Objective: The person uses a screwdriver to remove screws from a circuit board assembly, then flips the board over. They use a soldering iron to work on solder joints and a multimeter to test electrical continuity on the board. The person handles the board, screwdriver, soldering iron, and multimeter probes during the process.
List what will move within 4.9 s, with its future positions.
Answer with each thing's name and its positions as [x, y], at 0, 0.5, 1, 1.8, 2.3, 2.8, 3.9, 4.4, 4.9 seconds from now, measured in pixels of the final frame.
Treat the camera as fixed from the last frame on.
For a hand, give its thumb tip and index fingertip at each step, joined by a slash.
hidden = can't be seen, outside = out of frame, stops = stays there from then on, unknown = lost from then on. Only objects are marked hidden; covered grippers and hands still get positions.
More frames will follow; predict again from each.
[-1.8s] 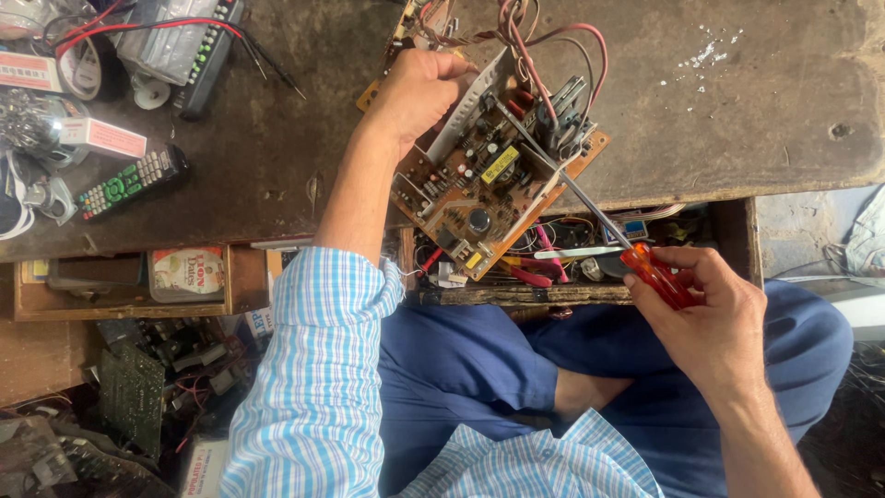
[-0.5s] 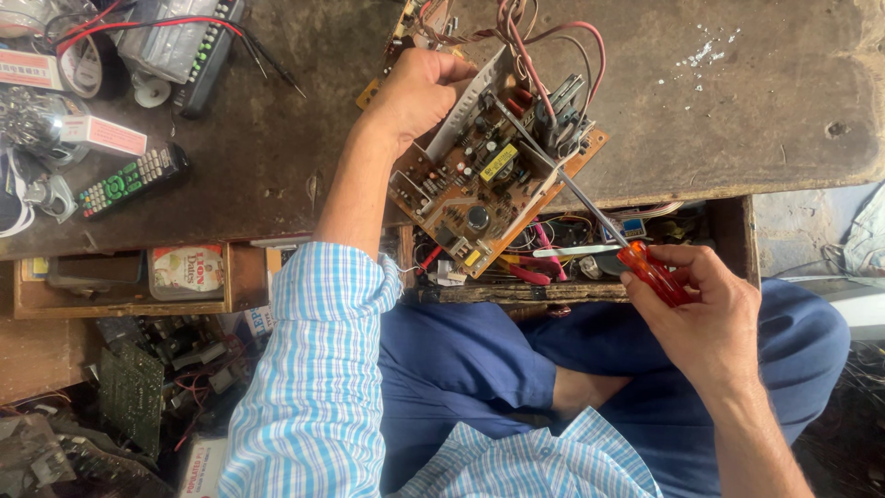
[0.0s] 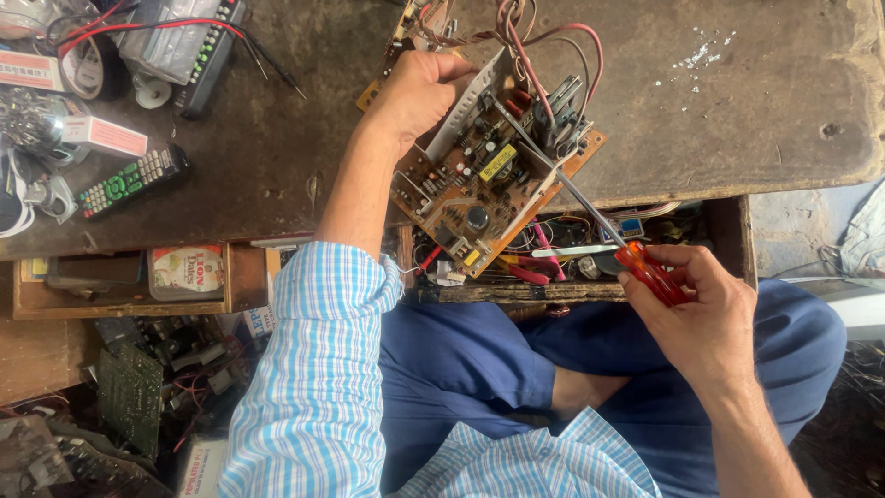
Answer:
large circuit board with wires: [485, 162] [482, 159] [482, 163] [477, 154] [478, 144] [480, 141] [478, 156] [462, 167] [377, 218]
long red-handled screwdriver: [615, 237] [612, 233] [609, 236] [608, 225] [610, 213] [613, 209] [605, 223] [604, 243] [492, 311]
left hand: [479, 91]/[489, 80] [462, 91]/[476, 86] [473, 95]/[475, 89] [456, 85]/[470, 76] [452, 71]/[466, 68] [458, 71]/[468, 62] [454, 97]/[466, 81] [453, 82]/[439, 110] [351, 141]/[359, 145]
right hand: [629, 275]/[653, 248] [624, 272]/[648, 242] [621, 273]/[644, 247] [623, 260]/[642, 227] [625, 247]/[642, 216] [626, 241]/[646, 210] [617, 259]/[651, 243] [619, 280]/[649, 261] [511, 354]/[534, 330]

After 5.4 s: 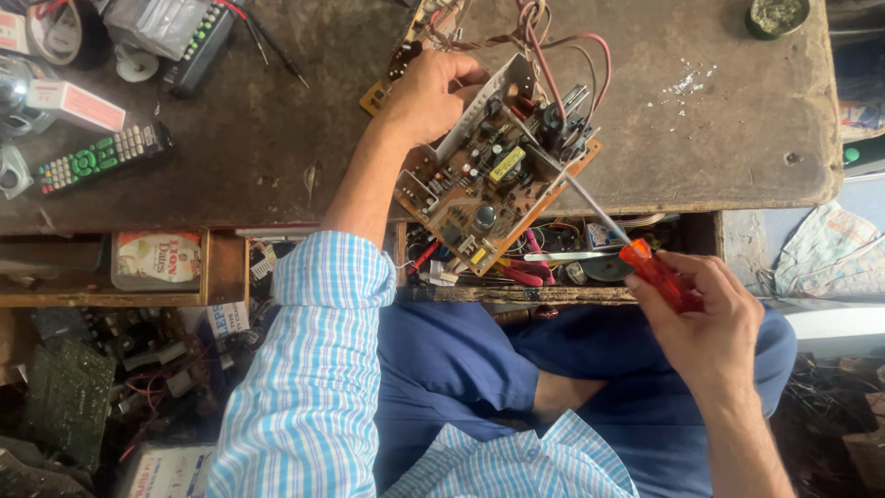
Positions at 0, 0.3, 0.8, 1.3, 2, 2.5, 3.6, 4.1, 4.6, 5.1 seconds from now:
large circuit board with wires: [492, 160] [467, 174] [408, 199] [338, 219] [346, 210] [385, 182] [416, 163] [421, 162] [432, 163] [429, 166]
long red-handled screwdriver: [621, 237] [581, 260] [514, 283] [425, 302] [429, 287] [473, 254] [501, 234] [503, 229] [515, 231] [513, 233]
left hand: [483, 96]/[493, 84] [461, 112]/[468, 101] [398, 139]/[406, 131] [326, 166]/[332, 157] [338, 161]/[341, 153] [379, 132]/[384, 124] [413, 111]/[420, 102] [416, 108]/[422, 102] [429, 113]/[433, 106] [425, 117]/[432, 110]
right hand: [639, 278]/[663, 255] [594, 310]/[626, 286] [527, 323]/[549, 305] [427, 344]/[458, 326] [437, 315]/[453, 304] [477, 286]/[504, 274] [507, 261]/[532, 244] [512, 253]/[527, 240] [520, 262]/[546, 245] [524, 260]/[541, 247]

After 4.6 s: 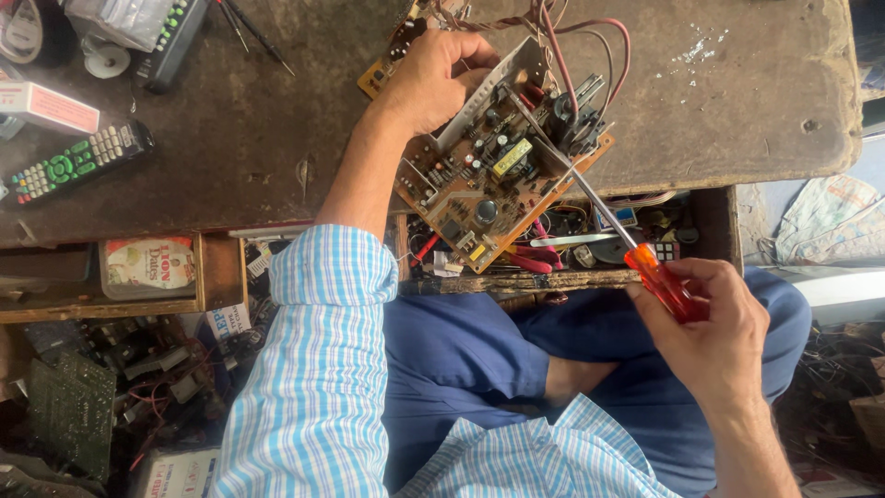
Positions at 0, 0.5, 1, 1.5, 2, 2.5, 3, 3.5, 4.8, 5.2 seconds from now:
large circuit board with wires: [496, 149] [491, 153] [490, 157] [492, 152] [492, 151] [496, 154] [495, 143] [489, 121] [486, 62] [519, 77]
long red-handled screwdriver: [628, 241] [622, 241] [620, 240] [620, 238] [619, 235] [623, 239] [624, 223] [614, 216] [632, 171] [747, 261]
left hand: [493, 77]/[499, 67] [486, 84]/[496, 73] [484, 87]/[494, 74] [486, 81]/[496, 70] [486, 82]/[494, 70] [491, 82]/[497, 70] [489, 74]/[499, 63] [485, 51]/[493, 39] outside outside
right hand: [640, 285]/[677, 260] [641, 280]/[662, 259] [635, 278]/[655, 259] [626, 280]/[667, 257] [636, 263]/[655, 245] [634, 284]/[670, 260] [638, 260]/[658, 234] [629, 229]/[617, 219] [673, 147]/[668, 202] [797, 279]/[773, 265]

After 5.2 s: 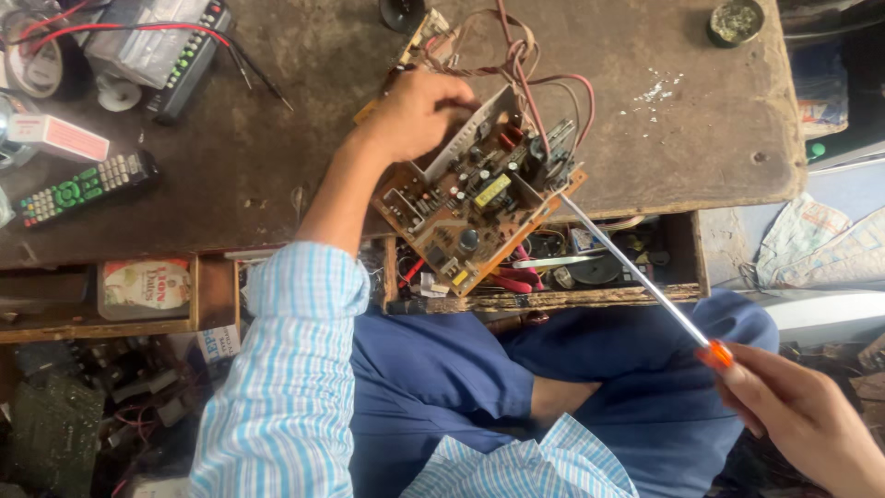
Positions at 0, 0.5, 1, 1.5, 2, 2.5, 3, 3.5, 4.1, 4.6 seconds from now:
large circuit board with wires: [478, 180] [529, 171] [568, 160] [654, 39] [627, 158] [582, 164] [594, 161] [610, 180] [589, 177] [577, 139]
long red-handled screwdriver: [694, 333] [678, 297] [658, 237] stops
wooden tool drawer: [545, 267] [545, 267] [545, 267] [568, 272] [616, 235] [645, 248] stops
left hand: [466, 107]/[475, 98] [584, 273]/[567, 205] [586, 223]/[613, 173] [536, 83]/[497, 1] [533, 212]/[508, 161] [516, 209]/[488, 192] [540, 216]/[479, 190] [501, 236]/[430, 208] [462, 168]/[454, 134] [431, 111]/[425, 76]
right hand: [725, 364]/[709, 346] [703, 312]/[701, 278] [706, 363]/[713, 328] [653, 308]/[658, 304] [598, 251]/[606, 240] [600, 196]/[611, 189] [566, 232]/[561, 231] [666, 325]/[635, 326] [586, 230]/[582, 209] [554, 229]/[556, 217]

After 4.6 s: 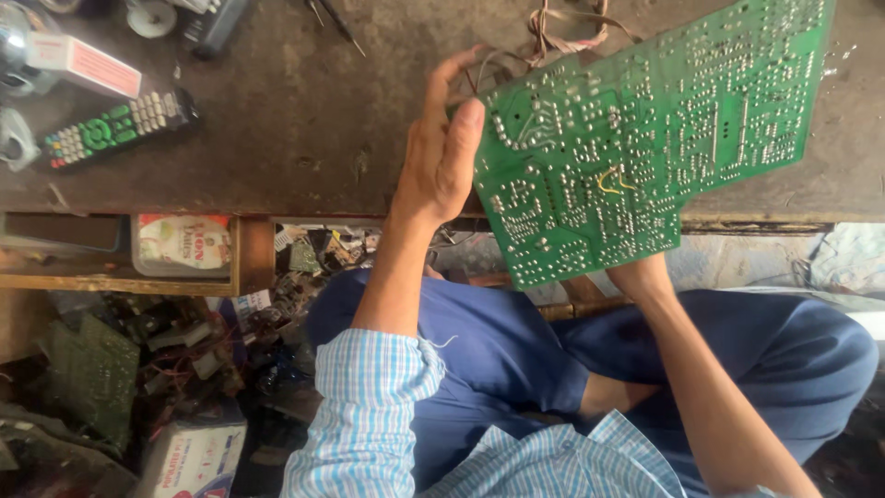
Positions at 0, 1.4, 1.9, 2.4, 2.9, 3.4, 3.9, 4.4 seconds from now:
large circuit board with wires: [629, 149] hidden [639, 134] [643, 138] [647, 141] [646, 150] [641, 154] [641, 144]
right hand: [582, 227]/[586, 213] [636, 308]/[629, 284] [573, 335]/[595, 298] [550, 338]/[578, 295] [549, 357]/[576, 290] [543, 367]/[587, 303] [563, 359]/[563, 303] [569, 343]/[576, 312]

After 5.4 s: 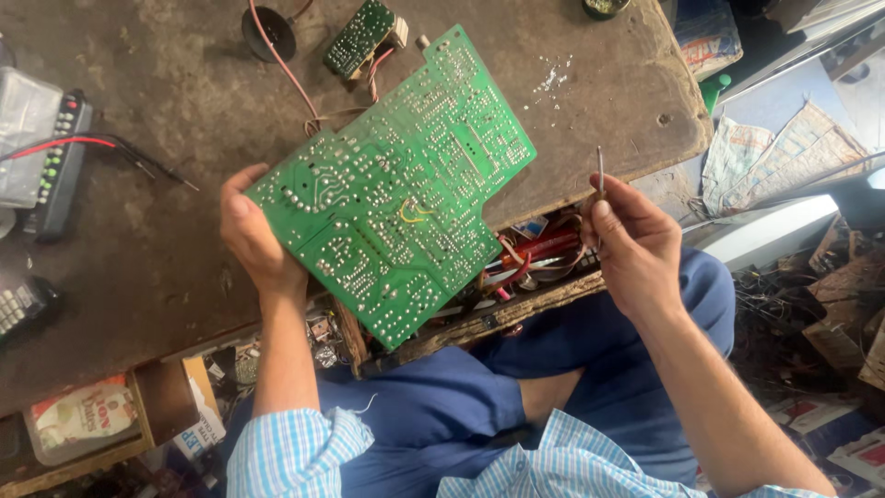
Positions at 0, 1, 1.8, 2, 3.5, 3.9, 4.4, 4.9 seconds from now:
large circuit board with wires: [401, 191] [399, 163] [397, 164] [398, 160] [423, 168] stops
thin metal pick tool: [600, 187] outside outside hidden [451, 151] [458, 155] stops
left hand: [236, 201]/[265, 172] [220, 168]/[261, 142] [215, 167]/[259, 140] [225, 167]/[260, 141] [243, 176]/[267, 145] stops
right hand: [606, 200]/[599, 177] outside outside outside [471, 162]/[469, 148] [480, 163]/[477, 149] [482, 163]/[477, 149] [477, 169]/[475, 153]

